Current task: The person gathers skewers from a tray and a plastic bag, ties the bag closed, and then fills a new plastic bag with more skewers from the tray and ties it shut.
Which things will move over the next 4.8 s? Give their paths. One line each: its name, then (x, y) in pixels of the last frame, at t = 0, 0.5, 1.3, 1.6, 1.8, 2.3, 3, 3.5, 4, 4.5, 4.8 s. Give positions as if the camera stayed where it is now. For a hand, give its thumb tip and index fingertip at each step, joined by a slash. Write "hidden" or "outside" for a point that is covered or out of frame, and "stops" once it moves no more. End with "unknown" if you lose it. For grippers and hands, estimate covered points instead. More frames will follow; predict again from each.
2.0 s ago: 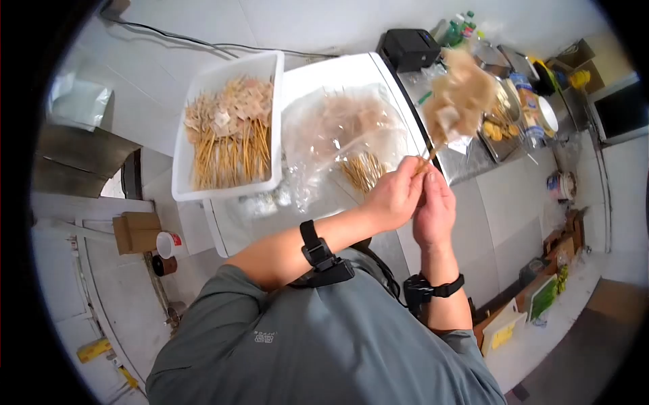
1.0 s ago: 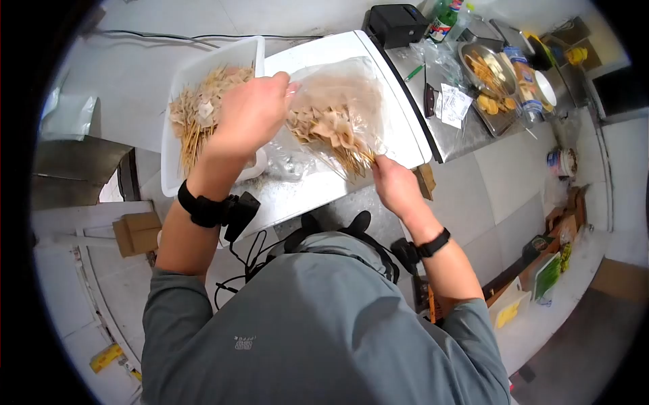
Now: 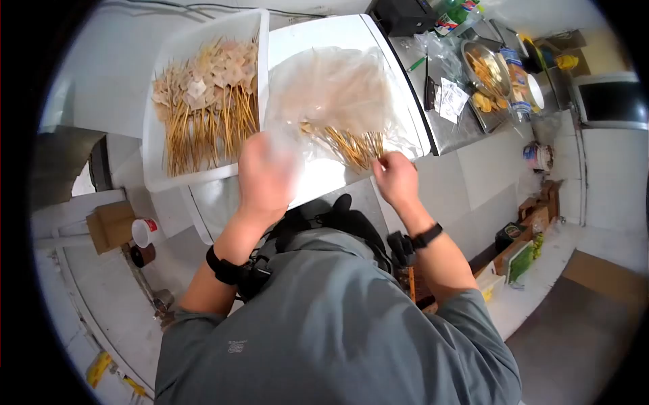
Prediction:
clear plastic bag of meat skewers: (331, 103) (346, 104) (322, 96) (322, 94) (322, 92) (331, 90) (340, 93) stops
left hand: (291, 155)/(290, 142) (328, 134)/(330, 150) (387, 75)/(386, 75) (393, 75)/(387, 74) (399, 82)/(392, 69) (363, 106)/(337, 82) (336, 81)/(338, 78) (322, 69)/(325, 75) (333, 75)/(324, 74) (318, 77)/(319, 77) (314, 85)/(322, 82)
right hand: (372, 161)/(383, 158) (418, 92)/(406, 84) (337, 111)/(330, 95) (337, 114)/(331, 95) (339, 108)/(331, 94) (361, 86)/(356, 82) (387, 80)/(382, 86) (413, 103)/(417, 105) (436, 89)/(430, 92) (448, 75)/(441, 79) (434, 66)/(428, 72)

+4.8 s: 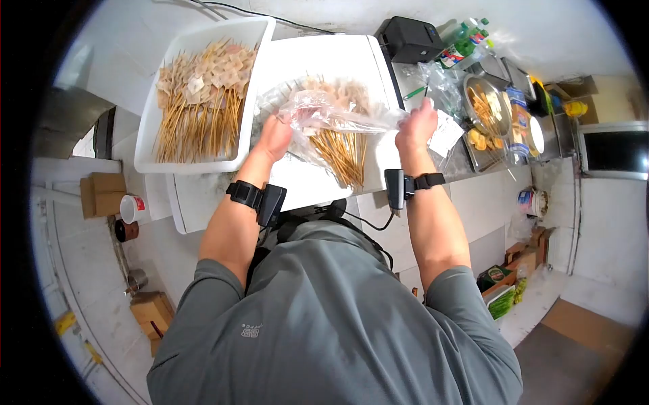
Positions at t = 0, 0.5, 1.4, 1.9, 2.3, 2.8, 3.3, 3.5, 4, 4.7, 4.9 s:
clear plastic bag of meat skewers: (331, 113) (318, 111) (317, 111) (313, 109) (316, 107) (314, 110) (321, 110) stops
left hand: (296, 100)/(307, 98) (321, 88)/(337, 98) (336, 112)/(343, 111) (332, 109)/(333, 110) (353, 127)/(342, 114) (348, 123)/(345, 120) (333, 108)/(340, 114) (334, 104)/(347, 104) (337, 128)/(339, 116) (329, 134)/(331, 127) (329, 128)/(331, 120)
right hand: (424, 96)/(419, 101) (323, 136)/(330, 130) (380, 96)/(363, 100) (357, 96)/(364, 103) (358, 92)/(366, 105) (343, 80)/(347, 88) (369, 103)/(364, 117) (338, 136)/(345, 122) (346, 123)/(348, 123) (344, 135)/(351, 132) (343, 135)/(347, 130)

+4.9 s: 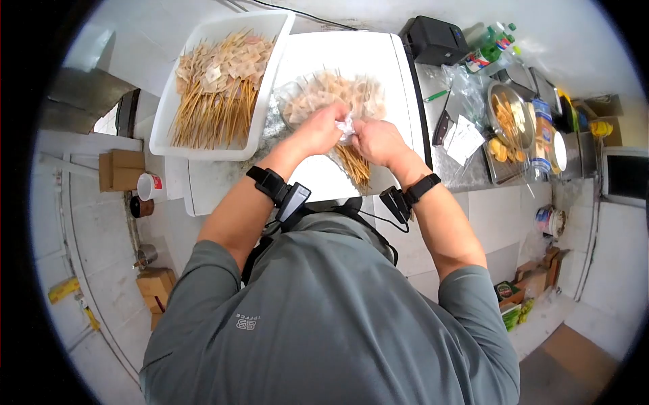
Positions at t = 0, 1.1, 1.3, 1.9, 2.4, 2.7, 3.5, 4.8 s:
clear plastic bag of meat skewers: (333, 105) (332, 110) (333, 111) (331, 111) (335, 110) (335, 113) (331, 104) (347, 104)
left hand: (340, 125)/(343, 117) (337, 122)/(345, 118) (324, 122)/(335, 123) (317, 140)/(317, 148) (275, 156)/(274, 166) (289, 159)/(285, 165) (370, 136)/(368, 115) (345, 132)/(343, 105)
right hand: (355, 133)/(359, 128) (362, 124)/(369, 122) (372, 127)/(379, 132) (385, 105)/(385, 110) (404, 106)/(399, 111) (408, 104)/(405, 110) (372, 128)/(363, 128) (374, 122)/(366, 128)

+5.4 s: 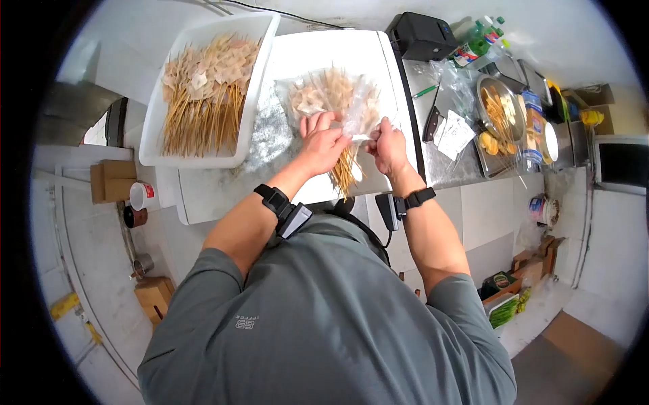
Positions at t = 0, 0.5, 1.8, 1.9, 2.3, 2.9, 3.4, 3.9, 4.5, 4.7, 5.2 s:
clear plastic bag of meat skewers: (335, 107) (333, 104) (331, 106) (332, 107) (328, 108) (328, 110) (329, 108) (329, 115) (328, 115) (329, 103) (332, 85)
left hand: (347, 139)/(342, 138) (346, 144)/(342, 134) (334, 137)/(340, 124) (334, 138)/(337, 127) (327, 128)/(324, 129) (333, 144)/(331, 128) (318, 141)/(316, 137) (317, 157)/(313, 157) (325, 163)/(320, 153) (326, 159)/(323, 148) (366, 187)/(364, 187)
right hand: (383, 116)/(376, 127) (340, 118)/(341, 124) (341, 139)/(343, 137) (341, 140)/(344, 137) (340, 137)/(340, 133) (339, 138)/(339, 136) (342, 134)/(341, 132) (353, 128)/(357, 120) (321, 151)/(326, 148) (328, 142)/(342, 136) (401, 211)/(402, 208)

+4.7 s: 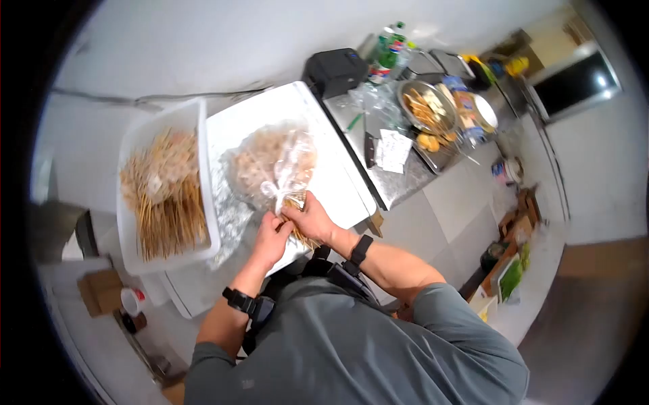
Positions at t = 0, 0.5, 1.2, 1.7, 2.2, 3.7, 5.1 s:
clear plastic bag of meat skewers: (274, 167) (285, 159) stops
empty clear plastic bag: hidden hidden (505, 197) (505, 197) (505, 197) (510, 191) (523, 136)
left hand: (289, 221)/(283, 212) (333, 231)/(331, 231) (500, 215)/(496, 213) (541, 202)/(539, 200) (550, 178)/(548, 174) (525, 146)/(522, 146) (538, 124)/(537, 125)
right hand: (285, 206)/(295, 195) (371, 239)/(371, 235) (491, 246)/(488, 247) (487, 290)/(486, 293) (527, 246)/(525, 246) (519, 177)/(516, 181) (540, 136)/(543, 135)

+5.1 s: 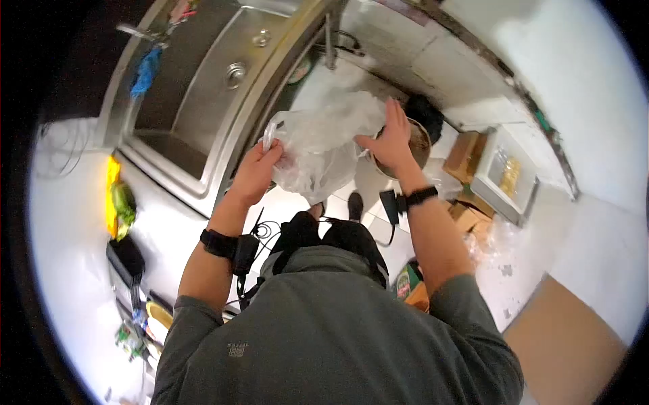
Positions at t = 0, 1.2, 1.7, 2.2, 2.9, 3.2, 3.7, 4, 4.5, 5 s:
clear plastic bag of meat skewers: (168, 374) (168, 374) (168, 374) (168, 374) (168, 374) (168, 374) (168, 374) (168, 374) (169, 385) (167, 404)
empty clear plastic bag: (319, 145) (360, 126) (343, 161) (274, 268) (262, 363) (262, 386) (243, 398) (220, 398) (192, 397) (176, 390)
left hand: (278, 144)/(284, 147) (327, 151)/(320, 147) (277, 201)/(281, 205) (238, 329)/(243, 327) (263, 404)/(265, 403) outside outside outside outside outside
right hand: (364, 128)/(389, 98) (422, 136)/(426, 125) (407, 136)/(414, 121) (263, 287)/(257, 275) (238, 379)/(235, 374) (233, 399)/(231, 395) outside (196, 402)/(191, 394) (177, 386)/(167, 382) (169, 393)/(165, 387)

